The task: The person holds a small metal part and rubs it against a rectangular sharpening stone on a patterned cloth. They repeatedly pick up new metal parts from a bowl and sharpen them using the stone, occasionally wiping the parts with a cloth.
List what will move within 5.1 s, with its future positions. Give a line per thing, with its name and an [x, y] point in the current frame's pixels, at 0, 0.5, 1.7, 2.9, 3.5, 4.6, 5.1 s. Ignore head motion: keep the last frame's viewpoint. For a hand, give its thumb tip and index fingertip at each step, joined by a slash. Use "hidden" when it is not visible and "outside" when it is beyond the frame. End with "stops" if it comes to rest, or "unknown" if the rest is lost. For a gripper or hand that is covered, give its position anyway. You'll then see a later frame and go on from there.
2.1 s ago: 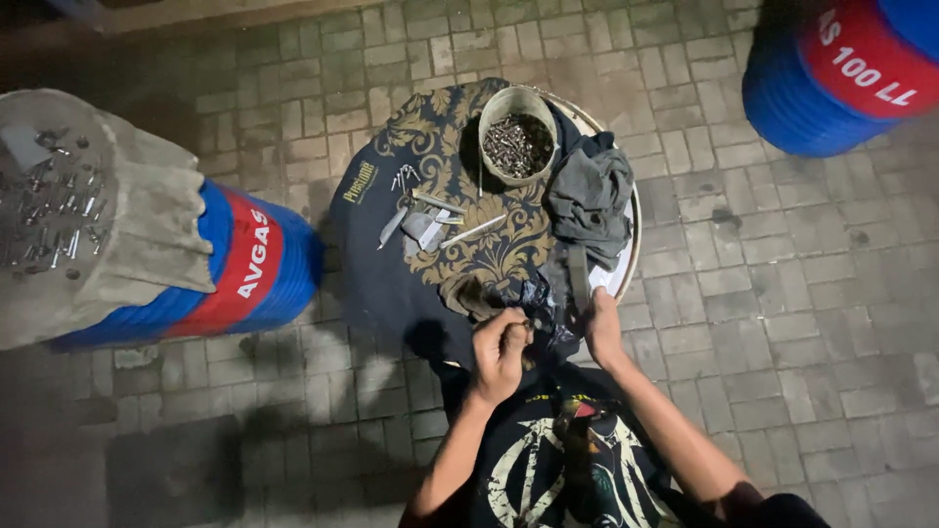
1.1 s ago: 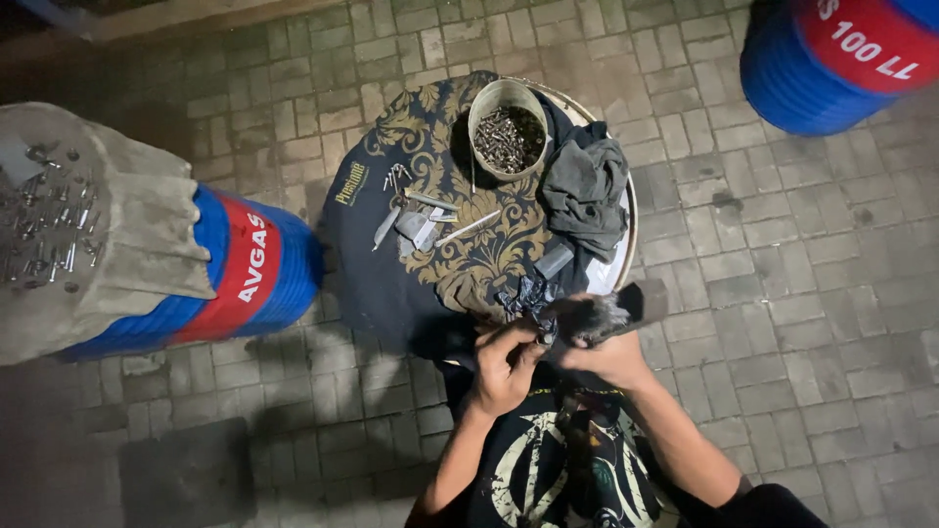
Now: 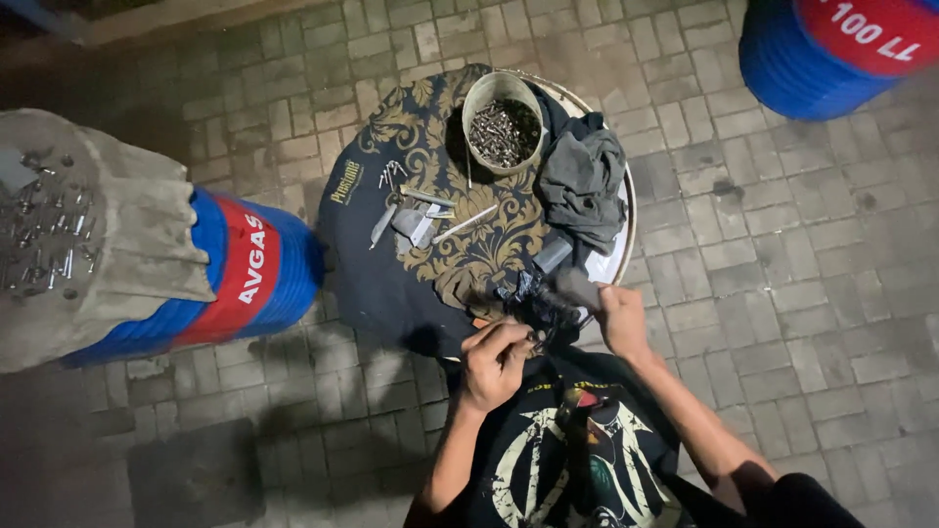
wire brush with gray wooden handle: [584, 292] [578, 291] [579, 294] [563, 306] [582, 294] [584, 277] [568, 304]
small metal bolt: [533, 339] [523, 322] [513, 318] [514, 340] [508, 341] [537, 325] [516, 316]
left hand: [527, 330]/[535, 338] [517, 319]/[522, 331] [501, 320]/[519, 331] [503, 341]/[506, 353] [510, 342]/[510, 357] [537, 331]/[550, 348] [515, 326]/[525, 355]
right hand: [602, 287]/[596, 309] [599, 286]/[587, 306] [603, 295]/[600, 327] [586, 299]/[589, 320] [604, 297]/[595, 334] [569, 316]/[574, 316] [590, 296]/[606, 315]

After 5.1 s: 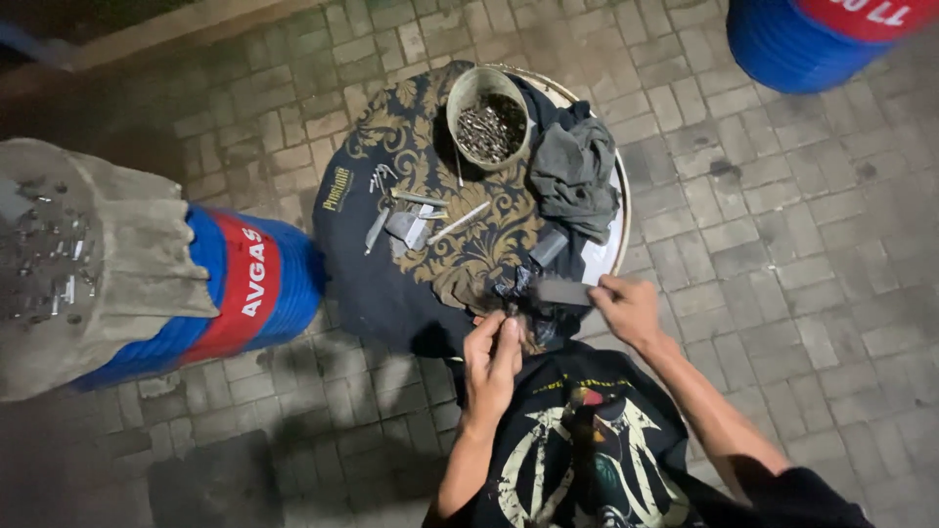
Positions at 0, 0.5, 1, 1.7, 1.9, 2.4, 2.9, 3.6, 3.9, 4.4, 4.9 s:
wire brush with gray wooden handle: [566, 293] [550, 305] [536, 311] [543, 290] [566, 277] [563, 282] [543, 293] [562, 283] [527, 304] [542, 291] [557, 273]
small metal bolt: [512, 309] [509, 314] [506, 309] [500, 301] [506, 304] [498, 305] [505, 309] [487, 311] [494, 309] [505, 305] [494, 300]
left hand: [511, 319]/[524, 348] [521, 326]/[529, 347] [522, 331]/[530, 351] [499, 313]/[512, 338] [506, 315]/[512, 342] [495, 316]/[505, 341] [502, 322]/[510, 342] [485, 319]/[495, 344] [506, 319]/[511, 339] [506, 311]/[512, 334] [493, 309]/[504, 332]
right hand: [588, 284]/[606, 301] [573, 304]/[571, 312] [567, 304]/[568, 317] [564, 284]/[575, 297] [585, 278]/[594, 300] [588, 284]/[588, 297] [570, 292]/[584, 305] [588, 284]/[592, 297] [544, 299]/[552, 311] [565, 290]/[570, 312] [582, 277]/[579, 294]

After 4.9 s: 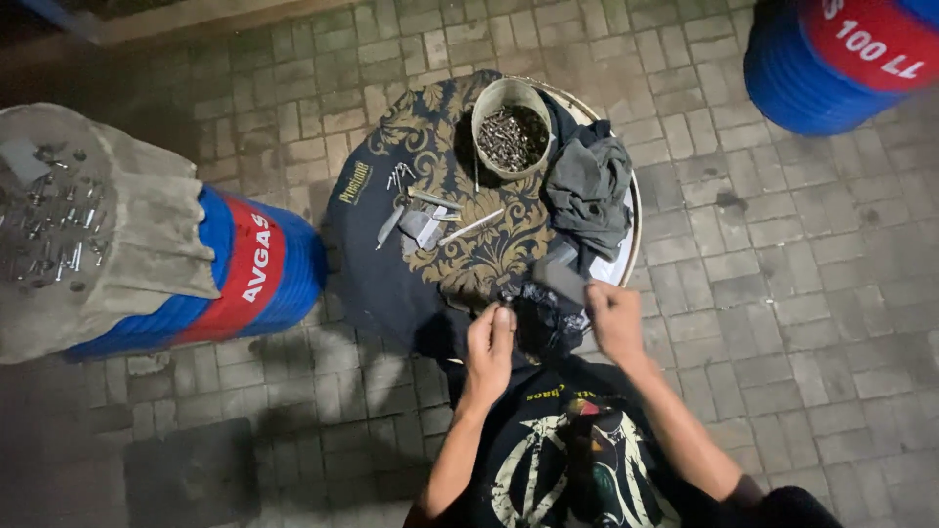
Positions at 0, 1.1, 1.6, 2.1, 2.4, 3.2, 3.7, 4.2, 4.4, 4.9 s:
wire brush with gray wooden handle: [566, 283] [582, 280] [590, 288] [576, 287] [538, 306] [560, 293] [545, 304] [545, 305] [571, 290] [561, 297]
left hand: [503, 311]/[512, 335] [510, 311]/[521, 339] [510, 312]/[516, 341] [505, 317]/[514, 346] [517, 317]/[520, 345] [508, 320]/[517, 336] [498, 320]/[499, 349] [500, 316]/[509, 343] [507, 318]/[508, 346] [510, 330]/[511, 358]
right hand: [591, 289]/[586, 306] [604, 282]/[605, 309] [610, 294]/[608, 318] [595, 285]/[604, 309] [562, 299]/[571, 320] [583, 296]/[587, 307] [568, 305]/[572, 321] [566, 302]/[564, 317] [591, 296]/[594, 316] [581, 298]/[588, 312]

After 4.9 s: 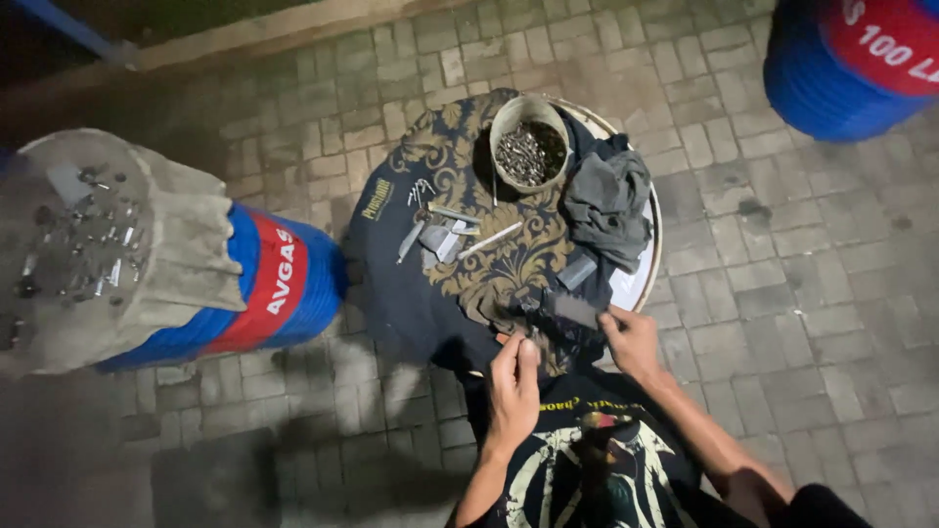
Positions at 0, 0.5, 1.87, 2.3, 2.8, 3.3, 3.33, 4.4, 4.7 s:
wire brush with gray wooden handle: [580, 311] [562, 315] [564, 311] [583, 302] [593, 299] [583, 305] [589, 300] [630, 302] [632, 300]
small metal bolt: [525, 331] [524, 324] [527, 320] [530, 319] [532, 321] [534, 325] [533, 324] [564, 341] [571, 349]
left hand: [530, 345]/[531, 373] [523, 337]/[525, 363] [530, 327]/[535, 353] [525, 329]/[531, 354] [527, 330]/[535, 359] [527, 338]/[538, 362] [527, 336]/[538, 363] [559, 338]/[575, 370] [569, 362]/[577, 384]
right hand: [601, 312]/[607, 326] [584, 316]/[603, 337] [587, 310]/[594, 334] [603, 307]/[601, 322] [615, 302]/[620, 326] [608, 309]/[611, 315] [610, 308]/[612, 319] [568, 345]/[581, 318] [568, 353]/[595, 370]

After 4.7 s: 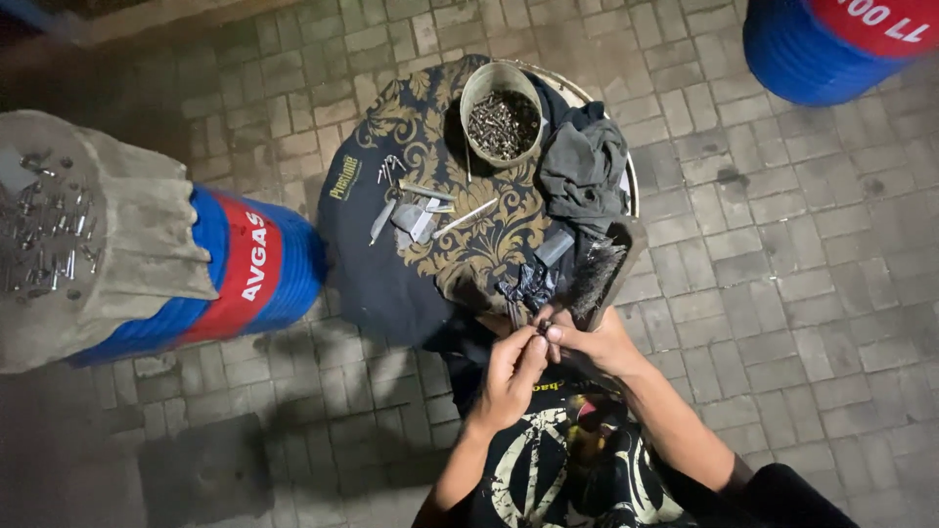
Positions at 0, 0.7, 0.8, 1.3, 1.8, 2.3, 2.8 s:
wire brush with gray wooden handle: [605, 276] [593, 300] [606, 295] [566, 298] [541, 293] [544, 286] [509, 291]
small metal bolt: [544, 327] [520, 328] [520, 324] [483, 321] [472, 301] [475, 280] hidden
left hand: [542, 341]/[551, 363] [520, 341]/[517, 373] [513, 330]/[524, 368] [486, 335]/[496, 354] [467, 308]/[472, 343] [483, 298]/[487, 316] [478, 300]/[471, 318]
right hand: [540, 332]/[569, 348] [621, 303]/[625, 320] [630, 296]/[632, 324] [589, 302]/[592, 327] [563, 293]/[573, 305] [566, 286]/[569, 280] [533, 297]/[529, 302]

